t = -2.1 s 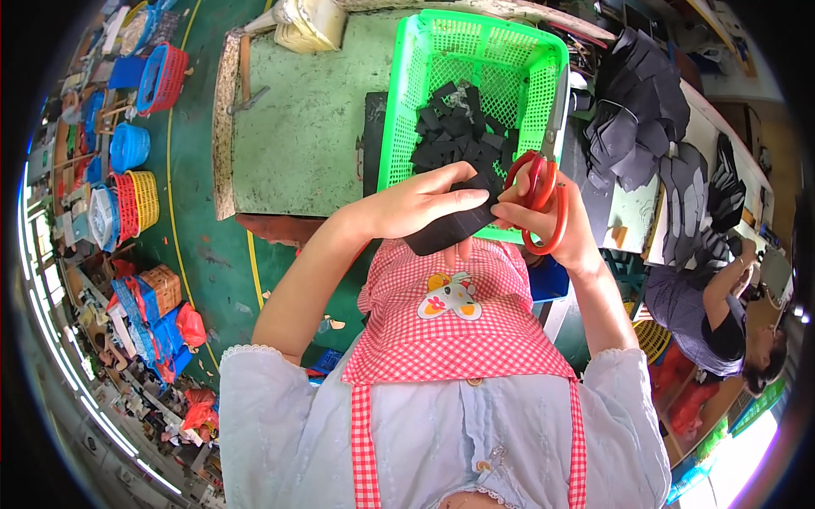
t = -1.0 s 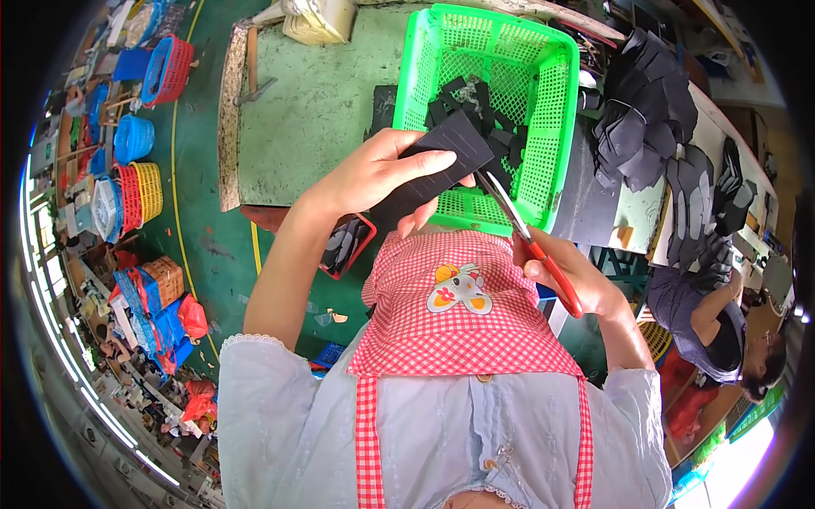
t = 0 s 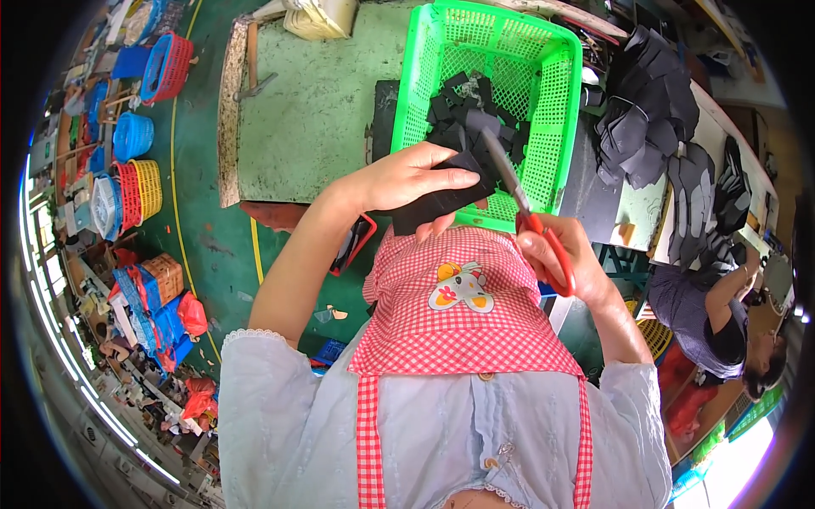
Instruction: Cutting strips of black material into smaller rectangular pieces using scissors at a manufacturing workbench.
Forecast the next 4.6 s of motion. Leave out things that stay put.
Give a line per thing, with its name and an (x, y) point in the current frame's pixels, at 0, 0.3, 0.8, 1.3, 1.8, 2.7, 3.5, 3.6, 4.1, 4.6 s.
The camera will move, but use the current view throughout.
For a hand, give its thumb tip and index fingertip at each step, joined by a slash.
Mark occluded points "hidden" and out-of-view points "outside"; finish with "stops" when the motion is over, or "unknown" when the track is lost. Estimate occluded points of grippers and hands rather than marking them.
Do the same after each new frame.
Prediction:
red-handled scissors: (526, 211) (563, 152) (518, 225) (516, 210) (565, 155) (517, 221) (518, 219) (525, 212) (561, 162) (527, 223)
black material strip: (439, 197) (460, 208) (441, 177) (444, 195) (459, 214) (425, 191) (435, 196) (430, 199) (427, 211) (419, 174)
left hand: (477, 179)/(478, 204) (483, 195)/(488, 207) (466, 155)/(472, 184) (484, 168)/(486, 195) (489, 195)/(485, 215) (463, 160)/(472, 184) (476, 171)/(475, 190) (477, 176)/(472, 194) (467, 186)/(469, 210) (459, 145)/(468, 171)
right hand: (510, 243)/(525, 253) (511, 200)/(534, 187) (514, 249)/(511, 252) (501, 229)/(510, 242) (515, 197)/(535, 191) (507, 251)/(516, 247) (508, 241)/(516, 255) (510, 237)/(520, 248) (529, 195)/(537, 206) (523, 252)/(516, 250)

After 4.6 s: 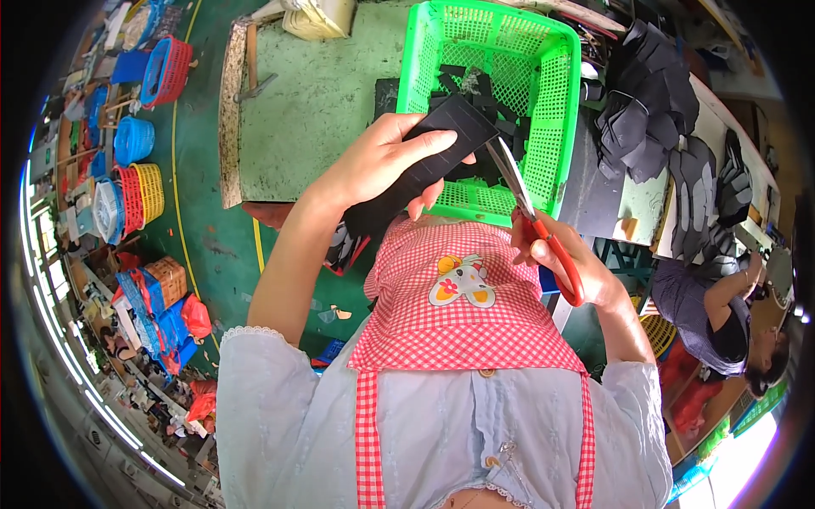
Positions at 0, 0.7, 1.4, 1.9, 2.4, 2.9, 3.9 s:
red-handled scissors: (530, 216) (525, 212) (536, 179) (518, 219) (521, 200) (539, 172) (524, 198)
black material strip: (420, 169) (428, 203) (410, 188) (418, 188) (420, 203) (424, 195) (424, 205)
left hand: (459, 139)/(469, 166) (484, 169)/(487, 194) (444, 159)/(452, 183) (455, 160)/(464, 183) (467, 172)/(466, 189) (457, 166)/(461, 192) (473, 177)/(471, 195)
right hand: (526, 246)/(519, 245) (510, 237)/(521, 245) (530, 201)/(524, 216) (506, 255)/(522, 249) (509, 228)/(519, 246) (528, 197)/(525, 212) (508, 225)/(521, 243)

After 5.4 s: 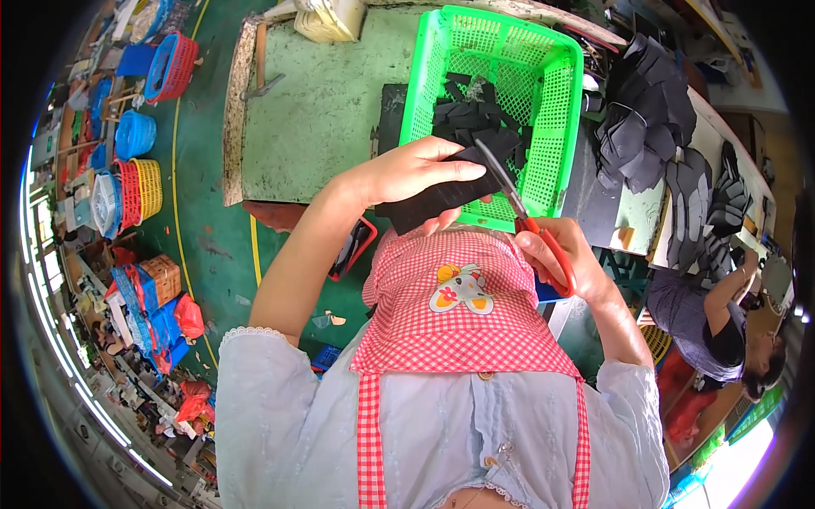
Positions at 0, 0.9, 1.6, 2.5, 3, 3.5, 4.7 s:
red-handled scissors: (522, 215) (516, 221) (528, 188) (520, 226) (517, 217) (565, 162) (526, 202)
black material strip: (439, 195) (452, 181) (452, 202) (458, 177) (464, 181) (484, 189) (471, 171)
left hand: (480, 173)/(479, 200) (471, 158)/(474, 186) (481, 183)/(484, 191) (466, 165)/(468, 185) (477, 169)/(468, 195) (485, 190)/(487, 196) (482, 165)/(485, 173)
right hand: (512, 242)/(524, 255) (508, 242)/(507, 247) (510, 211)/(518, 229) (511, 253)/(513, 253) (506, 241)/(515, 252) (516, 198)/(541, 186) (513, 225)/(522, 242)

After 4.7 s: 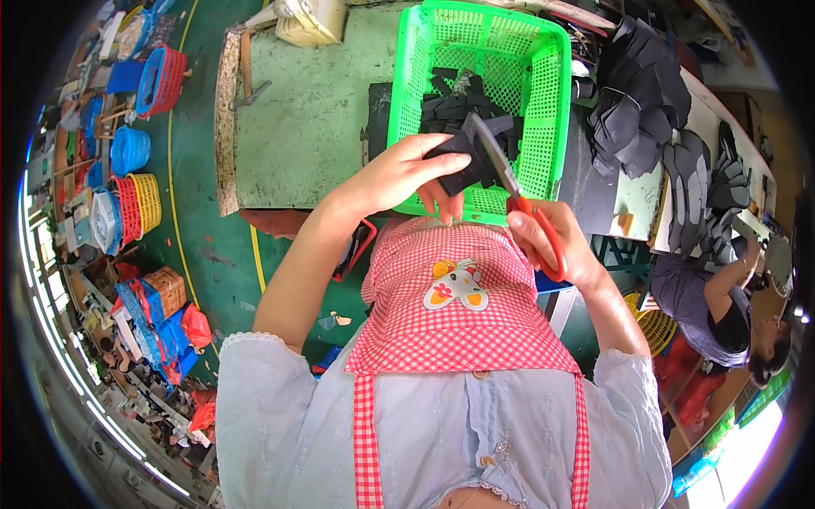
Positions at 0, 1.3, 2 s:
black material strip: (458, 168) (467, 138) (441, 153)
left hand: (469, 161)/(474, 169) (461, 144)/(467, 164) (441, 146)/(442, 166)
right hand: (505, 221)/(516, 237) (498, 233)/(509, 235) (493, 212)/(505, 221)

